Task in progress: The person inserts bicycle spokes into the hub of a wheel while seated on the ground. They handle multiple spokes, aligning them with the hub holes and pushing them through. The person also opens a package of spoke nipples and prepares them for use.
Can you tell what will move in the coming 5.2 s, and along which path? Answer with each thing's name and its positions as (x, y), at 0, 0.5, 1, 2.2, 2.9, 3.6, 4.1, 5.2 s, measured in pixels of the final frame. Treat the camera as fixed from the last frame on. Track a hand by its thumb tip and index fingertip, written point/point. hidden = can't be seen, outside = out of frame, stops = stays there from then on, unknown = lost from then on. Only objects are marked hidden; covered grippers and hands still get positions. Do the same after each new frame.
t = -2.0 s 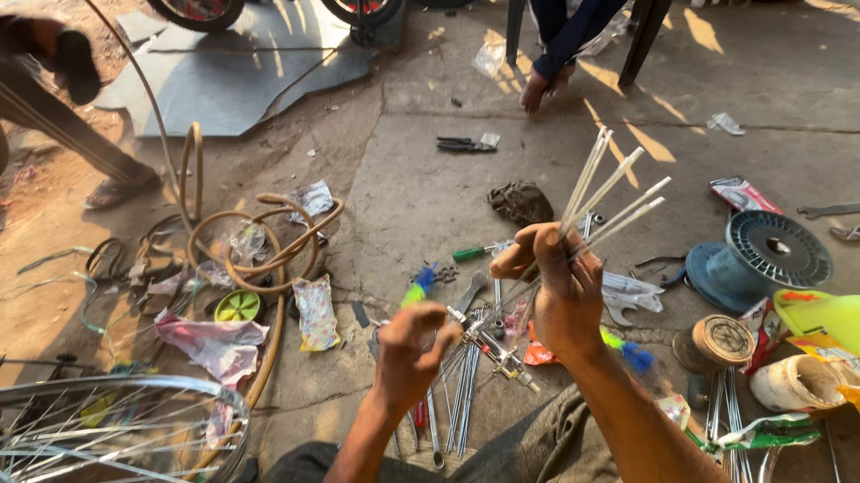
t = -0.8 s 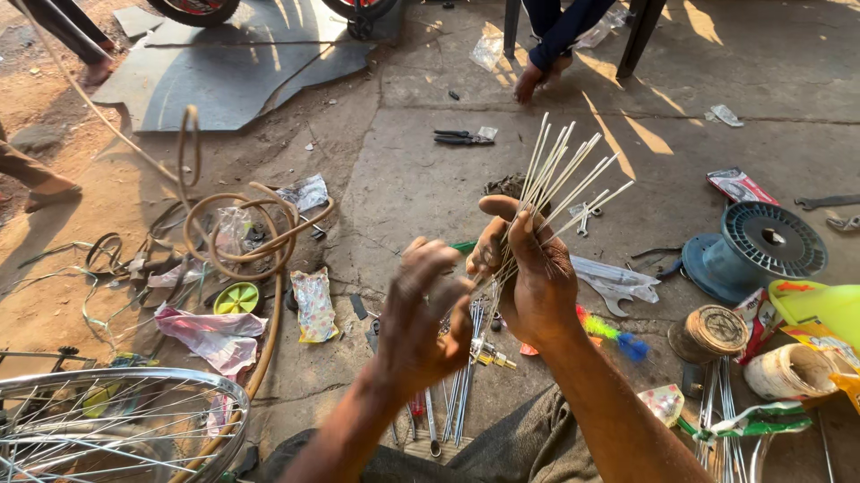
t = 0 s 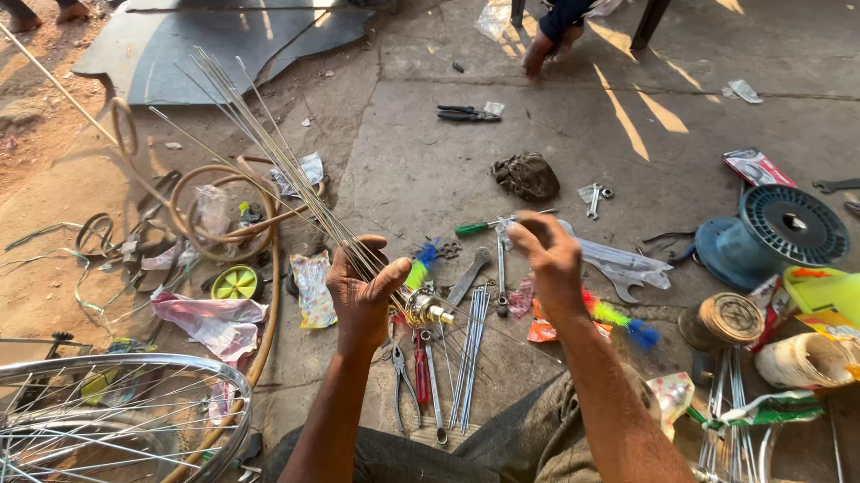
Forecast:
bicycle hub with threaded spokes: (414, 307) (396, 298) (396, 287) (394, 303) (402, 310) (411, 306) (422, 302) (428, 302)
bunch of loose silver spokes: (470, 357) (470, 357) (478, 356) (573, 299) (550, 307) (520, 309) (512, 313) (484, 307)
left hand: (404, 264)/(383, 248) (368, 254)/(358, 235) (366, 250)/(357, 237) (371, 258)/(371, 244) (386, 262)/(387, 247) (393, 263)/(391, 250) (399, 261)/(395, 252) (409, 261)/(405, 259)
right hand: (512, 222)/(513, 211) (440, 327)/(475, 313) (460, 319)/(482, 326) (565, 293)/(564, 298) (535, 309)/(535, 298) (545, 326)/(550, 316) (533, 343)/(525, 326) (481, 317)/(466, 296)

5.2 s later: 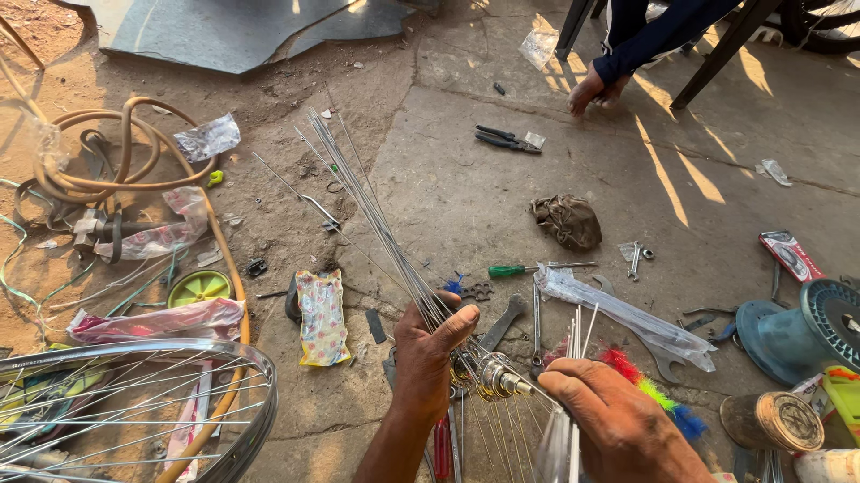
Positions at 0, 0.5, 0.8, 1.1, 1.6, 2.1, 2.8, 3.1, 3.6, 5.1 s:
bicycle hub with threaded spokes: (488, 370) (472, 382) (478, 385) (480, 376) (470, 371) stops
bunch of loose silver spokes: (571, 396) (609, 421) (593, 413) (549, 398) (625, 454) (665, 433) (663, 417) (672, 405) (672, 396) (673, 381)
left hand: (472, 317)/(459, 308) (436, 312)/(443, 299) (448, 313)/(452, 303) (443, 300)/(444, 306) (434, 297)/(435, 304) stops
right hand: (562, 405)/(546, 376) (643, 451)/(651, 432) (575, 438)/(580, 411) (562, 387)/(546, 361) (643, 471)/(631, 435) (651, 435)/(621, 408) (628, 424)/(602, 405) (632, 415)/(604, 389) (633, 398)/(609, 380) (643, 381)/(610, 380)

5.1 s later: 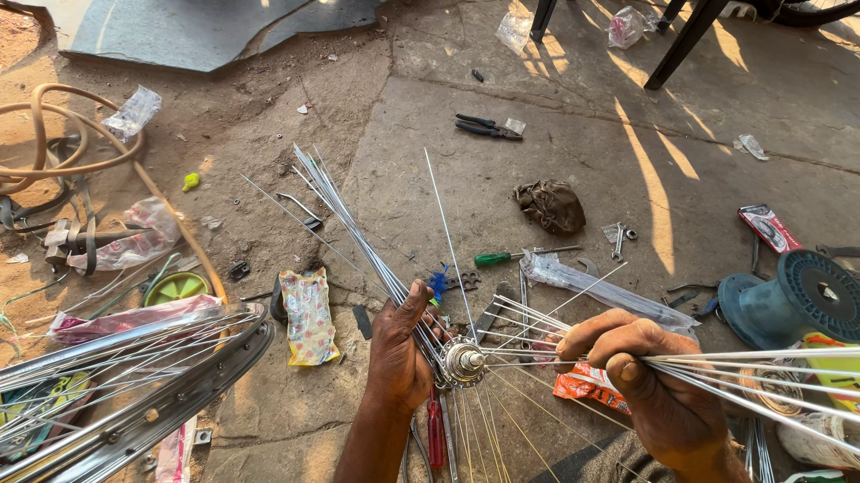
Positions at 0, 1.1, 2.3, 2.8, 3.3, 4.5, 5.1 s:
bicycle hub with threaded spokes: (461, 361) (470, 360) (457, 353) (459, 354) (461, 350) (471, 356) (470, 344)
bunch of loose silver spokes: (652, 360) (554, 349) (641, 363) (621, 379) (619, 373) (831, 344) (753, 380)
left hand: (413, 287)/(426, 296) (424, 287)/(431, 295) (403, 288)/(420, 290) (404, 289)/(419, 290) (407, 288)/(417, 289) (425, 305)/(422, 290) (418, 309)/(411, 282)
right hand: (622, 362)/(592, 363) (491, 343)/(496, 330) (547, 319)/(538, 308) (536, 336)/(526, 325) (533, 325)/(529, 316) (789, 344)/(798, 318) (798, 371)/(748, 351)

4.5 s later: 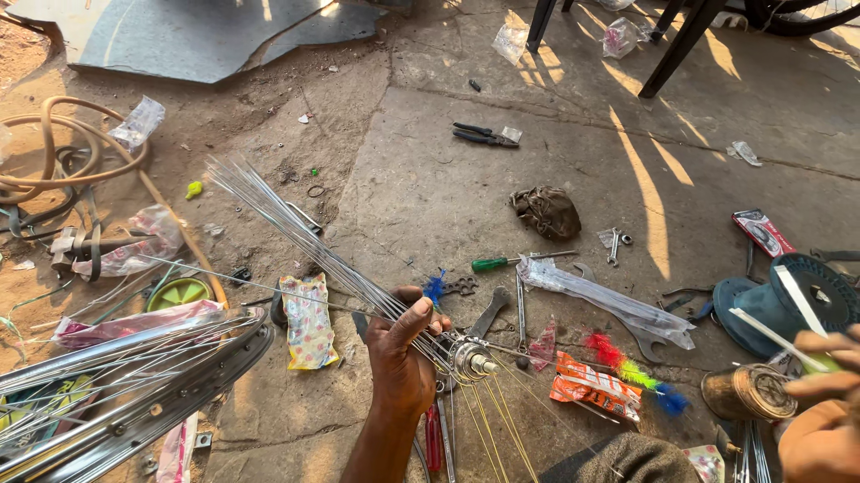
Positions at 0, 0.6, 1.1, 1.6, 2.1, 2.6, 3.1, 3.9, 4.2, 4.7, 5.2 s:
bicycle hub with threaded spokes: (466, 357) (466, 345) (477, 346) (476, 342) (482, 345) (476, 342) (476, 343) (477, 343) (479, 348) (475, 348) (470, 345)
bunch of loose silver spokes: (813, 342) (737, 376) (669, 418) (674, 393) (613, 373) (683, 385) (685, 386) (691, 360) (647, 325) (699, 370) (662, 377)
left hand: (421, 307)/(418, 293) (415, 312)/(408, 285) (428, 321)/(415, 291) (426, 318)/(413, 297) (437, 319)/(422, 296) (423, 314)/(414, 294) (423, 315)/(414, 294) (424, 315)/(415, 295) (427, 315)/(418, 295) stops
right hand: (773, 342)/(782, 317) (777, 366)/(733, 349) (681, 429)/(653, 400) (661, 397)/(634, 381) (552, 404)/(554, 388) (683, 386)/(655, 367) (694, 393)/(666, 371) (709, 367)/(674, 351) (590, 352)/(582, 338) (665, 393)/(639, 376) (673, 382)/(648, 361)

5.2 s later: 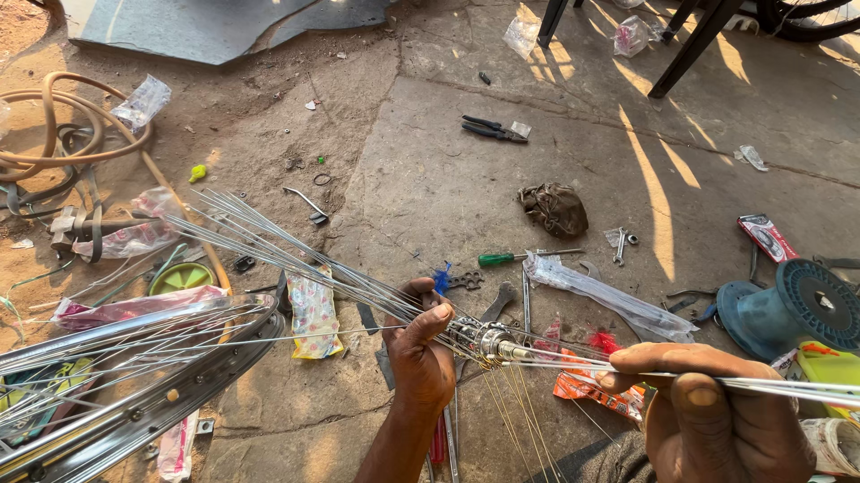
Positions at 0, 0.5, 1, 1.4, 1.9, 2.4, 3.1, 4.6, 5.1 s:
bicycle hub with threaded spokes: (481, 339) (482, 339) (487, 338) (488, 339) (489, 342) (483, 331) (492, 340) outside outside
bunch of loose silver spokes: (685, 377) (682, 359) (681, 355) (673, 357) (677, 351) (674, 340) (675, 370) hidden hidden
left hand: (441, 312)/(429, 283) (446, 316)/(430, 285) (449, 316)/(435, 288) (450, 316)/(435, 289) (451, 316)/(436, 288) (445, 316)/(428, 282) (457, 314)/(440, 283) (669, 412)/(668, 406) (856, 454)/(801, 405)
right hand: (697, 382)/(671, 360) (687, 358)/(662, 344) (668, 362)/(646, 341) (645, 369)/(629, 341) (623, 365)/(603, 351) (556, 358)/(548, 325) (722, 385)/(671, 320) (622, 322)/(587, 314) (740, 430)/(691, 383)

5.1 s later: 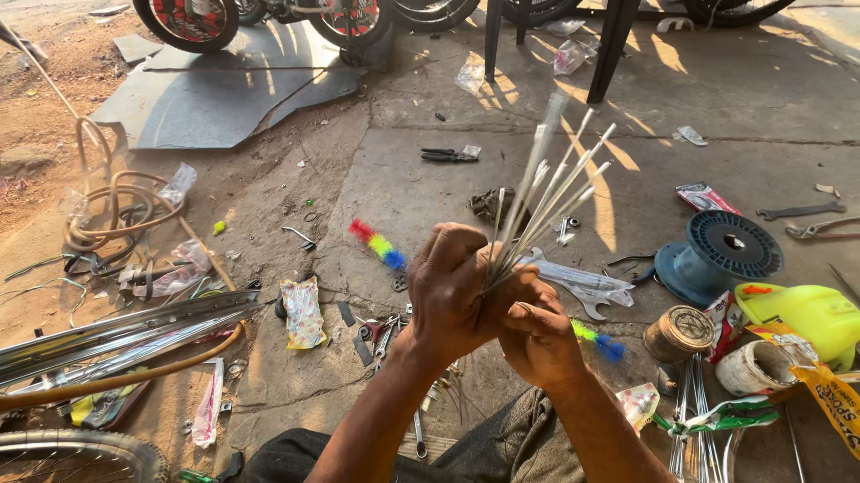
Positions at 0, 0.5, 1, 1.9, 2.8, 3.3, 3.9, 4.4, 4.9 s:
bicycle hub with threaded spokes: (454, 360) (451, 346) (448, 336) (859, 376) (688, 472) (677, 462) (696, 449) stops
long clear plastic spoke packet: (575, 276) (575, 276) (575, 276) (575, 276) (575, 276) (575, 276) (575, 276) (575, 276) (554, 274)
left hand: (530, 282)/(510, 264) (496, 257)/(498, 262) (532, 201)/(512, 184) outside outside outside outside (529, 444)/(530, 422) (466, 388)/(458, 376)
right hand: (517, 302)/(490, 280) (467, 303)/(465, 282) (467, 285)/(463, 265) outside (683, 353)/(712, 367) (683, 375)/(734, 379) (608, 366)/(620, 355) (502, 284)/(510, 268) (525, 252)/(531, 253)

